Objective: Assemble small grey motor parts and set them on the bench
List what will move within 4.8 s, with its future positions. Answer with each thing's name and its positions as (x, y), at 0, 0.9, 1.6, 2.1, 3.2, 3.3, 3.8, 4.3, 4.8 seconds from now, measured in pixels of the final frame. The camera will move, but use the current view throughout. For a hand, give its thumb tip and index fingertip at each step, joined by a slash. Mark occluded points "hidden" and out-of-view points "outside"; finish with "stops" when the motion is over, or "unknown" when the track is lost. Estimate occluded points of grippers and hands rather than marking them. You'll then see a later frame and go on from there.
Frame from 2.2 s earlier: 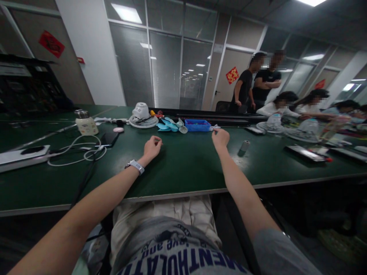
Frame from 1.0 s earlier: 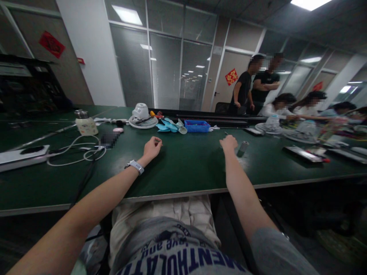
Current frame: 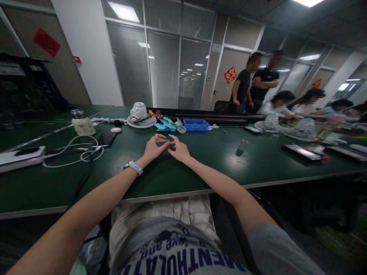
small grey metal cylinder: (171, 145) (169, 147) (210, 131) (220, 139) hidden hidden (219, 142) stops
tiny metal motor part: hidden hidden hidden hidden (206, 130) (217, 131) hidden hidden hidden
left hand: (169, 143)/(166, 139) (167, 141)/(161, 137) (165, 143)/(159, 140) (166, 148)/(162, 145) (159, 142)/(158, 142) stops
right hand: (167, 149)/(168, 134) (166, 151)/(166, 135) (207, 134)/(216, 125) (219, 141)/(227, 133) (208, 132)/(205, 129) (219, 134)/(218, 131) (220, 136)/(219, 133) stops

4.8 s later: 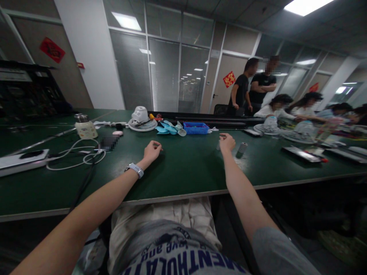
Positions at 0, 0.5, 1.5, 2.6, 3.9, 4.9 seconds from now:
small grey metal cylinder: (218, 145) (218, 145) (174, 150) (196, 136) (219, 146) (219, 146)
left hand: (160, 146)/(160, 145) (160, 146)/(160, 145) (169, 144)/(164, 140) (167, 152)/(165, 148) (162, 146)/(161, 144) (163, 148)/(162, 145)
right hand: (222, 138)/(221, 135) (222, 139)/(223, 135) (169, 154)/(173, 136) (193, 138)/(202, 125) (168, 156)/(165, 154) (224, 138)/(224, 140)

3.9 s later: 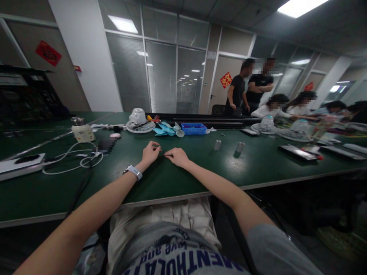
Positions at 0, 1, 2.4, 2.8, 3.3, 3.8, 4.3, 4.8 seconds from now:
small grey metal cylinder: (217, 145) (217, 145) (217, 145) (217, 145) (217, 144) (177, 146) (171, 151) (169, 150)
left hand: (160, 147)/(159, 146) (161, 149)/(160, 147) (161, 149)/(160, 147) (161, 149)/(160, 147) (161, 150)/(160, 147) (165, 145)/(161, 142) (168, 147)/(164, 141) (163, 149)/(159, 145)
right hand: (166, 157)/(163, 156) (221, 138)/(221, 139) (218, 139)/(217, 140) (219, 139)/(219, 139) (212, 144)/(219, 142) (173, 152)/(173, 142) (165, 156)/(165, 148) (164, 155)/(165, 147)

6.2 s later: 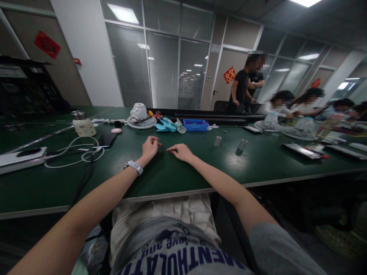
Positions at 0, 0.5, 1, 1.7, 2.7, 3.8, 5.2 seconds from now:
small grey metal cylinder: (218, 141) (218, 141) (218, 141) (219, 139) (170, 147) (216, 140) (216, 142)
left hand: (156, 142)/(157, 139) (156, 142)/(158, 140) (157, 141)/(158, 140) (157, 142)/(158, 140) (169, 142)/(166, 138) (167, 147)/(163, 145) (161, 142)/(160, 142)
right hand: (171, 151)/(165, 150) (222, 135)/(220, 131) (220, 135)/(218, 133) (214, 142)/(222, 137) (165, 153)/(166, 139) (214, 142)/(221, 135) (218, 135)/(216, 132)

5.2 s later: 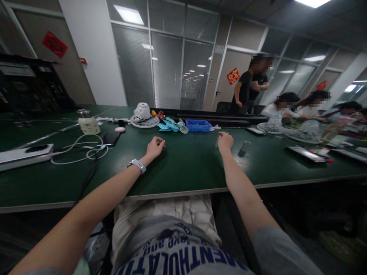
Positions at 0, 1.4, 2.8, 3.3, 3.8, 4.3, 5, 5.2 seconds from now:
small grey metal cylinder: (218, 143) (220, 138) (173, 146) (173, 146) (189, 136) (219, 141) stops
left hand: (164, 141)/(162, 141) (164, 145)/(163, 142) (170, 141)/(169, 141) (170, 140)/(169, 141) (167, 143)/(165, 144) (168, 149)/(167, 150) (162, 142)/(162, 142) (162, 142)/(162, 142)
right hand: (221, 136)/(219, 133) (217, 142)/(222, 135) (169, 150)/(169, 143) (168, 150)/(169, 143) (187, 137)/(191, 135) (218, 142)/(225, 140) (167, 152)/(166, 147) (167, 152)/(166, 151)

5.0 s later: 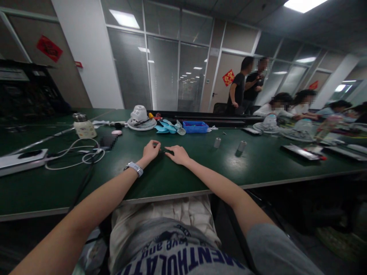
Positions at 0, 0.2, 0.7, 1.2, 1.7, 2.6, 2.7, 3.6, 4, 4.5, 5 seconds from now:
small grey metal cylinder: (217, 143) (217, 143) (217, 143) (217, 143) (217, 143) (170, 146) (170, 146) (181, 139) (197, 141) (213, 143) (213, 143)
left hand: (160, 144)/(159, 144) (160, 144)/(159, 144) (160, 145)/(160, 144) (161, 145)/(160, 144) (161, 145)/(160, 144) (166, 143)/(167, 143) (167, 143)/(167, 144) (165, 147)/(164, 148) (166, 151)/(165, 152) (159, 143)/(159, 144) (160, 144)/(159, 145)
right hand: (165, 154)/(163, 149) (164, 154)/(164, 153) (197, 135)/(197, 135) (220, 137)/(221, 138) (217, 138)/(222, 136) (166, 150)/(167, 137) (166, 151)/(168, 136) (178, 143)/(180, 131) (212, 142)/(216, 134) (190, 140)/(189, 133) (172, 151)/(165, 151)

